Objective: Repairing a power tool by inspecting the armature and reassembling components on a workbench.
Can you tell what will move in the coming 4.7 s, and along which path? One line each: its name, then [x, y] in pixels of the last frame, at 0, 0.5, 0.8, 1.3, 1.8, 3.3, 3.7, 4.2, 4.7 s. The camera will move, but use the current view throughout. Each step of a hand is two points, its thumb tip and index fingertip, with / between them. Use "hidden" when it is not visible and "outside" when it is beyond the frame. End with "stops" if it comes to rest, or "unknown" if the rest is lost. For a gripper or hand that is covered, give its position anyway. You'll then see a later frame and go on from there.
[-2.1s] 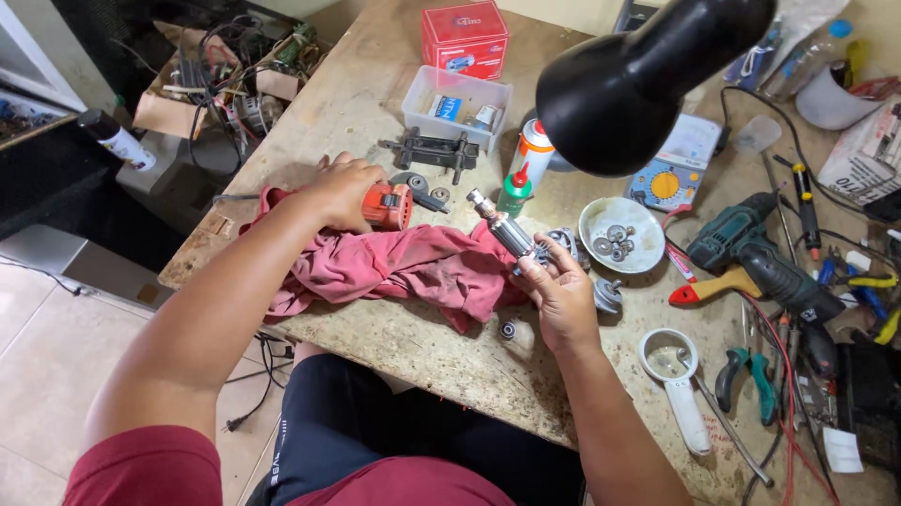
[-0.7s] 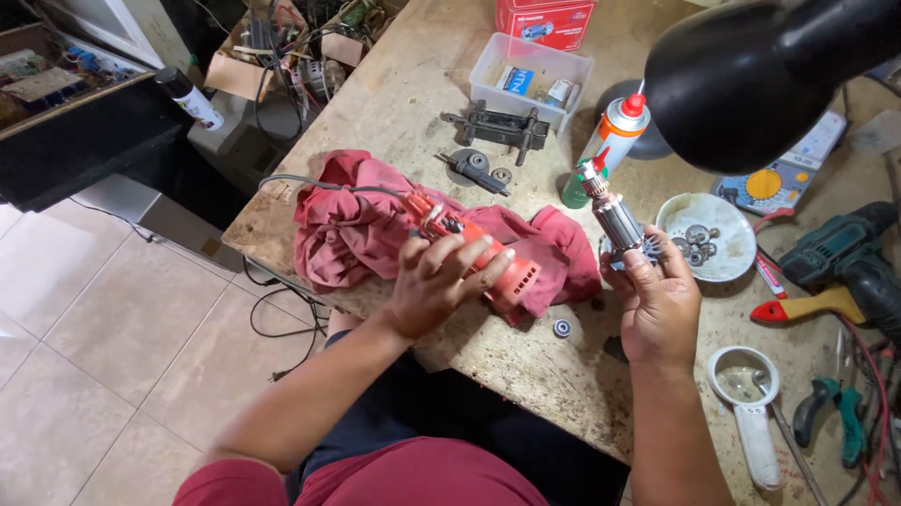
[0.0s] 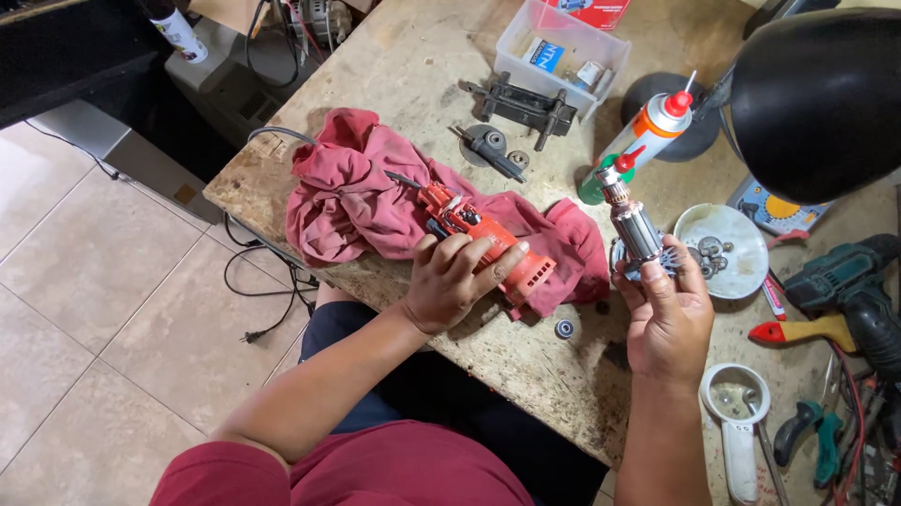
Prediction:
red power tool motor housing: [487, 245] [490, 244] [493, 241] [463, 218] [491, 208] [503, 220] stops
metal motor armature with fan: [635, 232] [626, 235] [627, 233] [653, 245] [565, 278] [560, 262] [551, 260] [543, 255] [542, 255]
left hand: [504, 269]/[520, 250] [502, 269]/[513, 249] [501, 266]/[515, 246] [484, 245]/[466, 192] [507, 252]/[485, 196] [489, 229]/[526, 211] stops
right hand: [652, 267]/[670, 241] [641, 268]/[660, 240] [643, 266]/[662, 240] [676, 282]/[679, 249] [565, 320]/[618, 267] [534, 285]/[584, 240] [519, 278]/[571, 235] [538, 267]/[553, 247] [548, 263]/[554, 256]

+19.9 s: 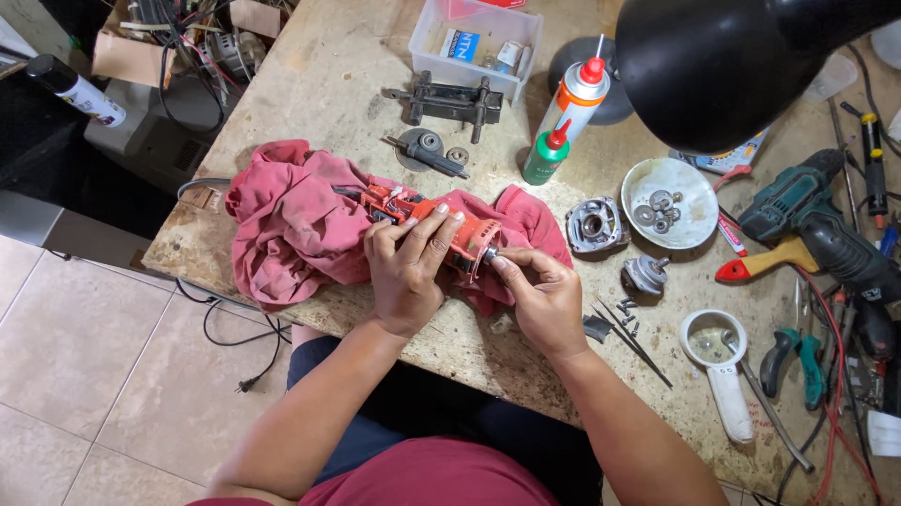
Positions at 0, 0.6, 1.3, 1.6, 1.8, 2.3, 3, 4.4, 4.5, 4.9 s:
red power tool motor housing: [436, 226] [436, 226] [437, 225] [437, 226] [437, 227] [433, 227] [401, 225] [375, 226] [380, 225] [408, 219]
metal motor armature with fan: [487, 254] [488, 255] [488, 254] [488, 254] [486, 255] [497, 256] [516, 249] [523, 226] [522, 227] [546, 223]
left hand: [426, 241]/[460, 216] [426, 242]/[460, 216] [424, 241]/[460, 216] [426, 242]/[460, 216] [426, 241]/[459, 217] [423, 241]/[457, 215] [421, 237]/[396, 209] [378, 230]/[340, 206] [378, 231]/[352, 204] [413, 225]/[387, 199]
right hand: [498, 258]/[496, 255] [499, 259]/[497, 257] [498, 256]/[497, 256] [496, 254]/[496, 253] [494, 258]/[496, 257] [518, 263]/[516, 263] [586, 259]/[582, 260] [587, 250]/[584, 253] [589, 249]/[585, 253] [615, 246]/[609, 250]

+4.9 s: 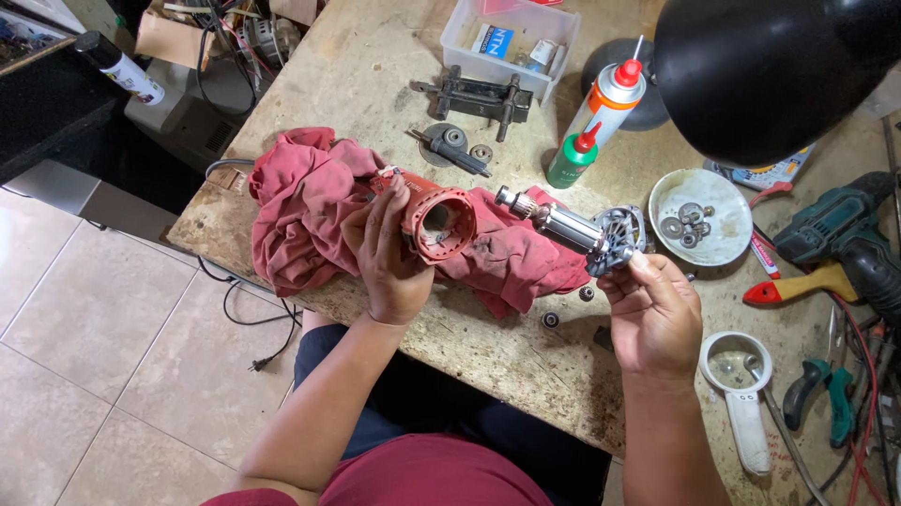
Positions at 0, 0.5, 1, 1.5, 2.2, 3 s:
red power tool motor housing: [425, 214] [449, 203] [449, 193] stops
metal motor armature with fan: [567, 228] [547, 238] [527, 243] [524, 248] [522, 250] [504, 248]
left hand: [430, 219]/[406, 192] [463, 246]/[466, 202] [465, 236]/[460, 212] [458, 243]/[456, 224] [455, 244]/[454, 227] [388, 239]/[388, 232]
right hand: [638, 257]/[631, 261] [619, 260]/[612, 262] [598, 262]/[594, 264] [595, 261]/[594, 263] [595, 262]/[593, 265] [555, 255]/[571, 227]

